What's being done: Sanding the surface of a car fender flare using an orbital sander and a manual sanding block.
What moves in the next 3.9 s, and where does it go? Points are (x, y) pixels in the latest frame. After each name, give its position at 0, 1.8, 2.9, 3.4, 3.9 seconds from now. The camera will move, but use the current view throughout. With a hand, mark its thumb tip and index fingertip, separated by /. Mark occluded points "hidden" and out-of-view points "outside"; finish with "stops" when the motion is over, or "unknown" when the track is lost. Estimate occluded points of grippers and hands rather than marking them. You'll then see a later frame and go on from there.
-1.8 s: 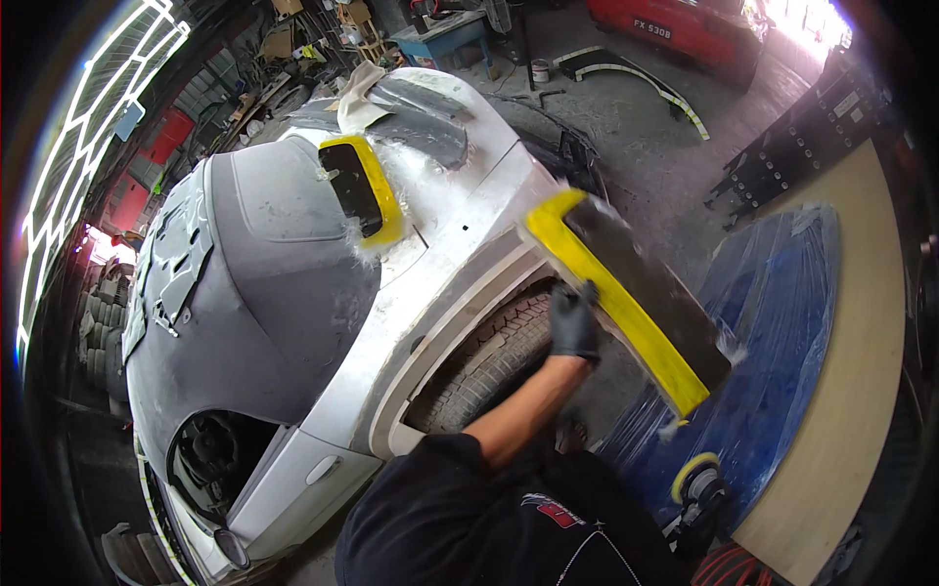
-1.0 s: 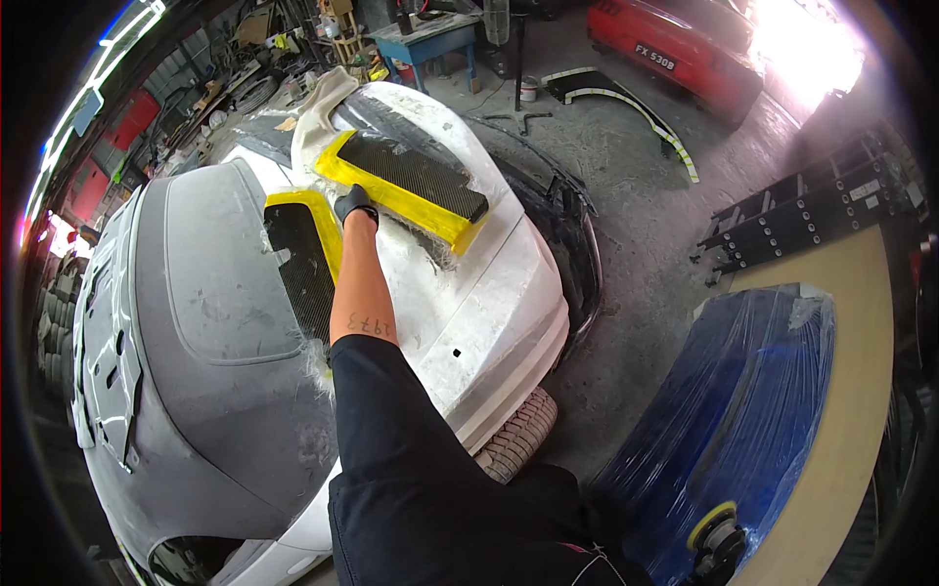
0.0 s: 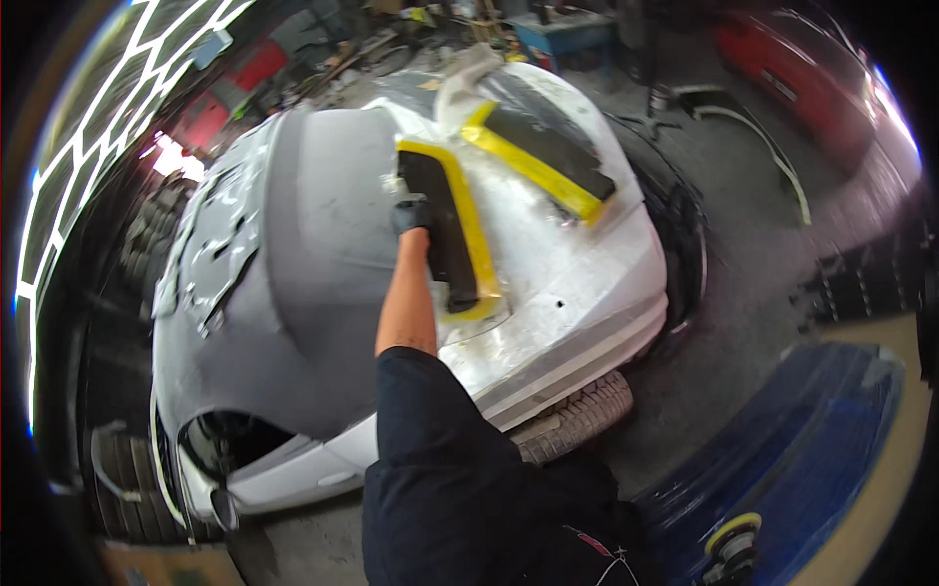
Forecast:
carbon fiber panel with yellow taped edge: (448, 230) (562, 431) (580, 461) (584, 454) (542, 375)
left hand: (429, 196)/(424, 202) (538, 408)/(535, 412) (581, 437)/(575, 436) (592, 425)/(589, 430) (516, 356)/(516, 354)

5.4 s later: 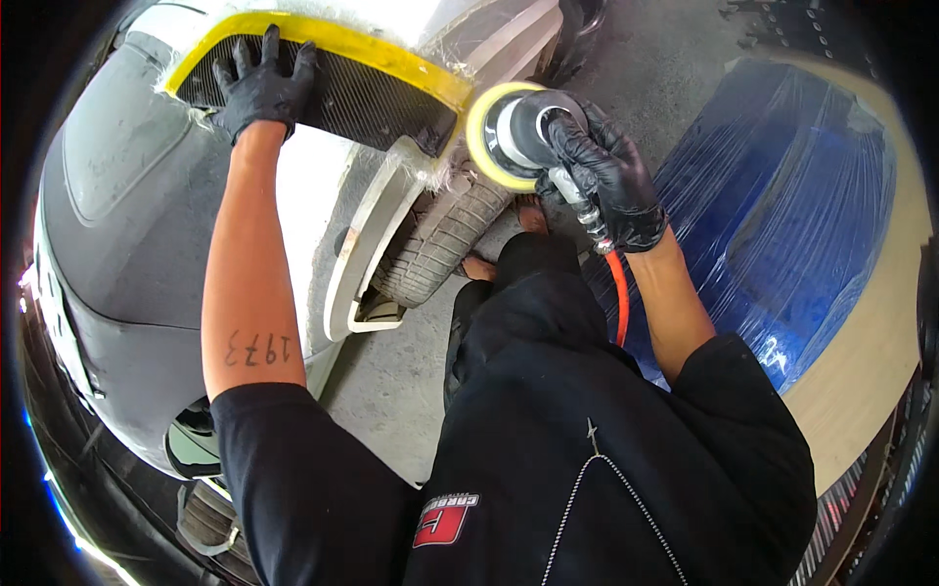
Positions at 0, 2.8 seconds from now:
pneumatic orbital sander with yellow pad and orange hose: (525, 135) (479, 175)
right hand: (554, 133)/(540, 108) (522, 168)/(505, 138)

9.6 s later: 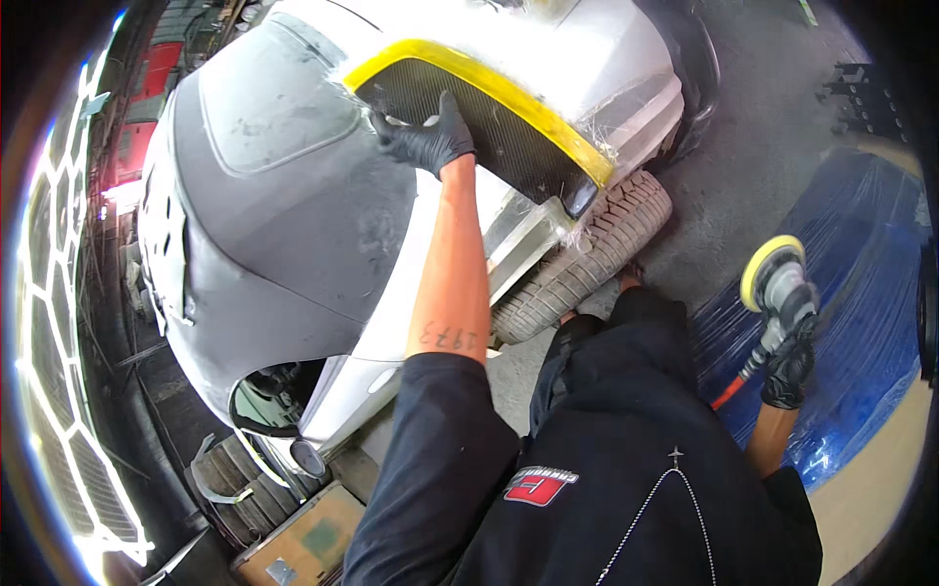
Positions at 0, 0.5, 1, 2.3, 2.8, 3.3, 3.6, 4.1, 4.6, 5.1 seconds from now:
carbon fiber panel with yellow taped edge: (484, 125) (475, 131) (470, 177) (490, 209) (482, 210) (477, 211) stops
pneumatic orbital sander with yellow pad and orange hose: (778, 280) (785, 301) (783, 294) (549, 102) (506, 106) (505, 106) (507, 112) (509, 104) (514, 98) (537, 83)
left hand: (443, 98)/(384, 104) (415, 109)/(415, 106) (437, 160)/(443, 158) (462, 153)/(444, 185) stops
right hand: (810, 323)/(804, 298) (816, 357)/(807, 320) (820, 347)/(810, 308) (579, 86)/(570, 67) (510, 91)/(508, 67) (508, 85)/(509, 68) (500, 92)/(504, 79) (505, 82)/(508, 65) (514, 74)/(517, 59) (545, 55)/(541, 39)

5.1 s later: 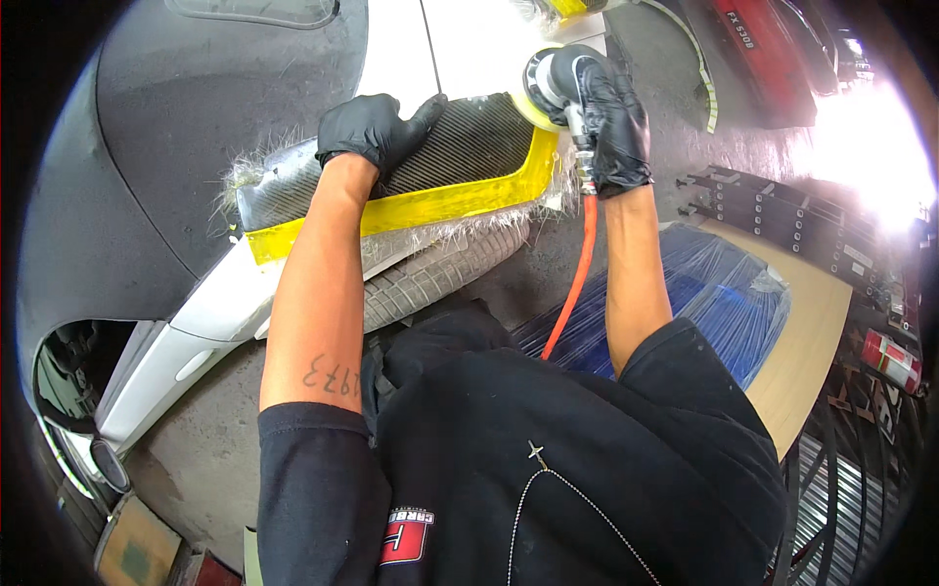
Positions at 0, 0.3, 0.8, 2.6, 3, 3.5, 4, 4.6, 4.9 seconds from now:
carbon fiber panel with yellow taped edge: (403, 168) (402, 168) (402, 168) (398, 171) (396, 171) (393, 179) (422, 161) (417, 164) (407, 169)
pneumatic orbital sander with yellow pad and orange hose: (558, 85) (537, 89) (532, 86) (527, 97) (536, 100) (621, 104) (625, 124) (638, 127) (624, 125)
right hand: (589, 72)/(585, 58) (571, 73)/(565, 59) (561, 71)/(557, 58) (570, 80)/(560, 66) (573, 88)/(562, 72) (673, 115)/(639, 85) (679, 135)/(654, 118) (683, 139)/(650, 118) (688, 125)/(652, 99)

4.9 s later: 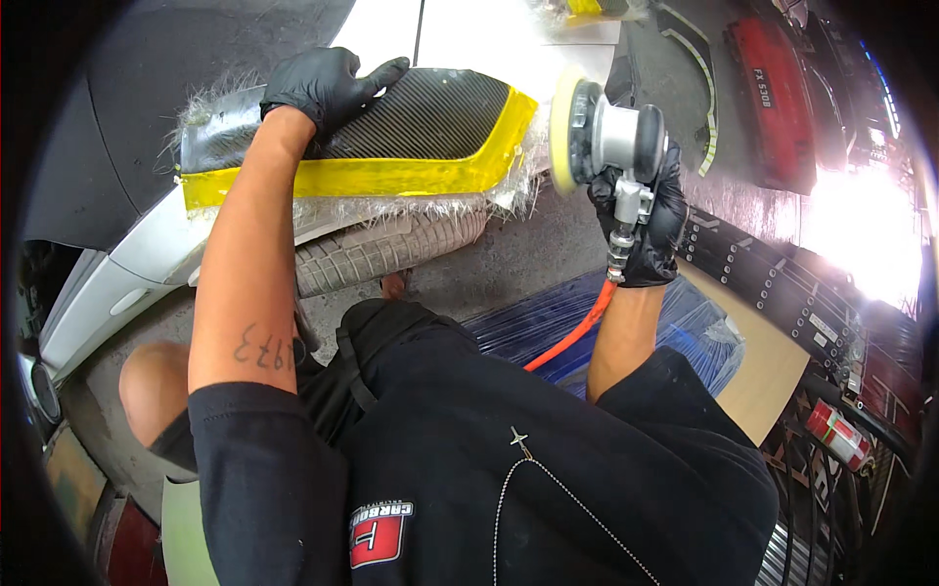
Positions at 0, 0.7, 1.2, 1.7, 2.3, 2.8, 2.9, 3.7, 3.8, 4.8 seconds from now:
pneumatic orbital sander with yellow pad and orange hose: (606, 135) (515, 86) (514, 74) (525, 68) (528, 75) (534, 77) (535, 77) (505, 79) stops
right hand: (678, 151)/(645, 115) (566, 82)/(557, 67) (566, 65)/(553, 54) (577, 64)/(565, 49) (579, 72)/(571, 57) (585, 79)/(572, 65) (590, 79)/(578, 64) (548, 73)/(539, 59) stops

